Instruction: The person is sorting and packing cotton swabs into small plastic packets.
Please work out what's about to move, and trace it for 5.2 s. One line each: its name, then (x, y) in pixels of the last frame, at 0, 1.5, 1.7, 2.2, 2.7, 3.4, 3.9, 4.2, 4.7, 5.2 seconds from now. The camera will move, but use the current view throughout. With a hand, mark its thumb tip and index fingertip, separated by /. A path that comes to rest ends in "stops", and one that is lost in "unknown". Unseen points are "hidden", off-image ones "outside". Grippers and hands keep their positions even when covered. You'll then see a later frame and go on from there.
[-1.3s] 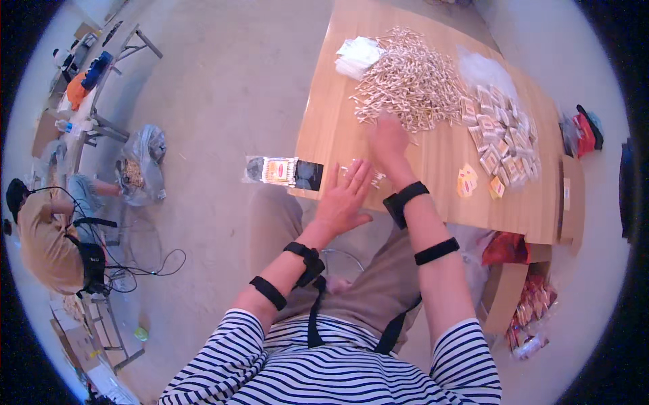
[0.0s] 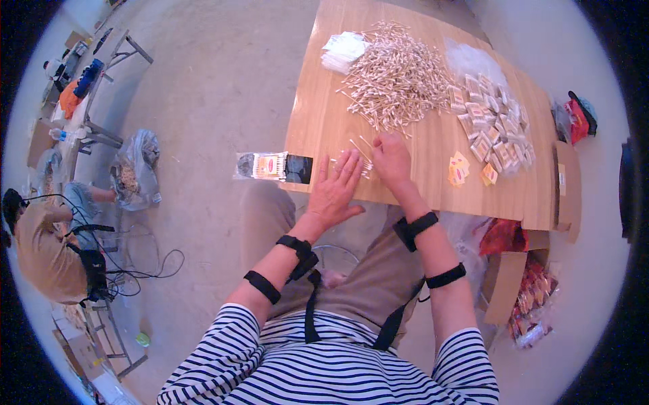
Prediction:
small pinch of cotton swabs: hidden (377, 136) (377, 140) (381, 149) (371, 144) (368, 144) (370, 145) (369, 145) hidden hidden
right hand: (377, 148)/(377, 146) (386, 143)/(384, 140) (387, 146)/(386, 145) (390, 159)/(392, 156) (380, 152)/(380, 148) (377, 148)/(379, 143) (383, 153)/(385, 145) (380, 153)/(382, 147) (384, 146)/(385, 142) (382, 143)/(382, 139)

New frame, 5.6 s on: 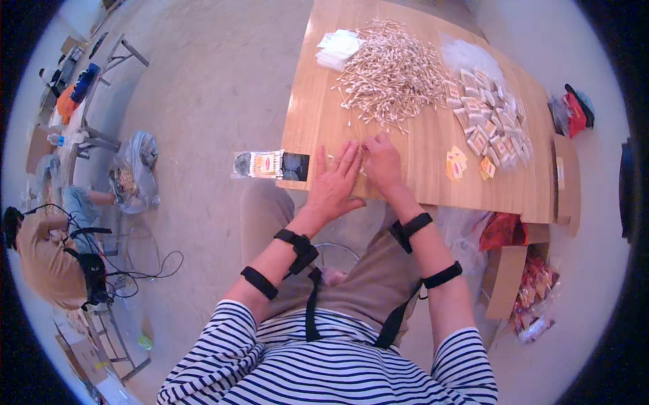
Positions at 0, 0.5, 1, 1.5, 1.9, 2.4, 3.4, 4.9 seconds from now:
row of cotton swabs: (355, 162) (355, 165) (343, 167) (334, 161) (335, 163) (334, 163) (331, 164) (342, 165)
left hand: (362, 205)/(360, 151) (349, 206)/(353, 153) (337, 188)/(345, 152) (322, 147)/(316, 127) (323, 145)/(324, 129) (324, 168)/(322, 142) (319, 191)/(326, 160) (319, 188)/(333, 149)
right hand: (365, 151)/(366, 147) (355, 200)/(376, 154) (343, 187)/(353, 148) (338, 194)/(351, 149) (327, 191)/(341, 150) (331, 187)/(342, 149) (334, 184)/(342, 150) (358, 162)/(357, 156)

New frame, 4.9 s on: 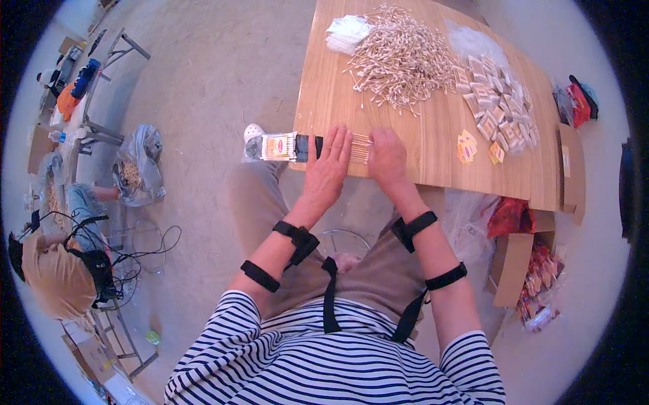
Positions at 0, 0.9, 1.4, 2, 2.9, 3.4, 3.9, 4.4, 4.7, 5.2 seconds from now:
right hand: (372, 146)/(371, 139) (374, 142)/(374, 139) (376, 143)/(377, 139) (376, 143)/(376, 142) (377, 141)/(379, 143) (357, 169)/(373, 132) (355, 170)/(363, 137) (356, 169)/(362, 139) (351, 177)/(358, 139) (351, 168)/(354, 139)

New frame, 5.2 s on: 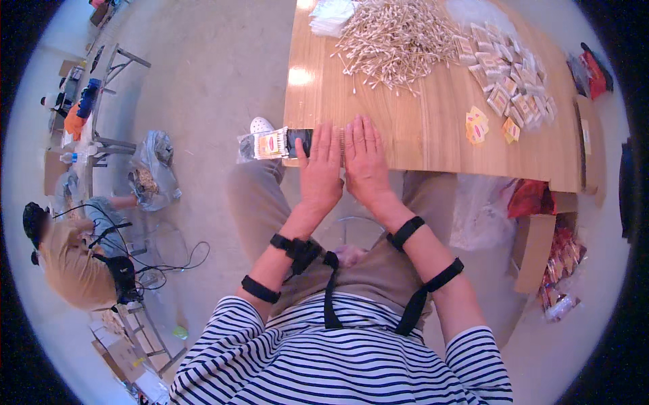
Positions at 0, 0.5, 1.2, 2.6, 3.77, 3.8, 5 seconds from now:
left hand: (333, 172)/(334, 132) (334, 189)/(333, 157) (333, 185)/(335, 155) (323, 175)/(330, 150) (323, 162)/(330, 144) (323, 163)/(330, 145) (324, 151)/(331, 134)

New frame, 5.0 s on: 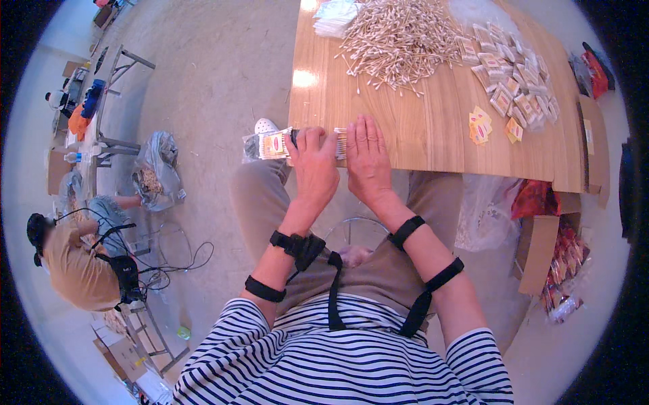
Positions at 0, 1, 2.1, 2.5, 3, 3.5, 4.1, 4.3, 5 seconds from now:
left hand: (328, 152)/(335, 135) (327, 144)/(331, 134) (318, 100)/(319, 96) (337, 127)/(339, 120) (333, 131)/(338, 116) (334, 164)/(340, 127) (332, 163)/(338, 126) (331, 160)/(337, 127) (295, 174)/(289, 173)
right hand: (356, 158)/(354, 125) (356, 154)/(355, 124) (351, 155)/(352, 129) (352, 158)/(353, 128) (346, 151)/(354, 123) (355, 154)/(359, 121) (364, 161)/(371, 123) (365, 160)/(371, 120) (353, 171)/(358, 127)

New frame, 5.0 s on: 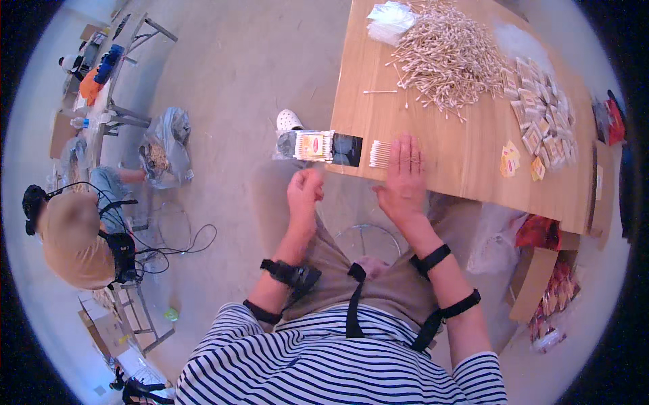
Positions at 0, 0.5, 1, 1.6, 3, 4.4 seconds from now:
row of cotton swabs: (387, 155) (382, 157) (346, 150) (328, 146) stops
left hand: (325, 177)/(318, 174) (300, 134)/(307, 140) (302, 135)/(309, 139) (303, 133)/(305, 134) (294, 130)/(300, 133) (296, 131)/(304, 134)
right hand: (384, 183)/(398, 141) (374, 191)/(394, 143) (343, 177)/(357, 136) (329, 177)/(348, 129) (333, 180)/(352, 129) (337, 176)/(347, 131)

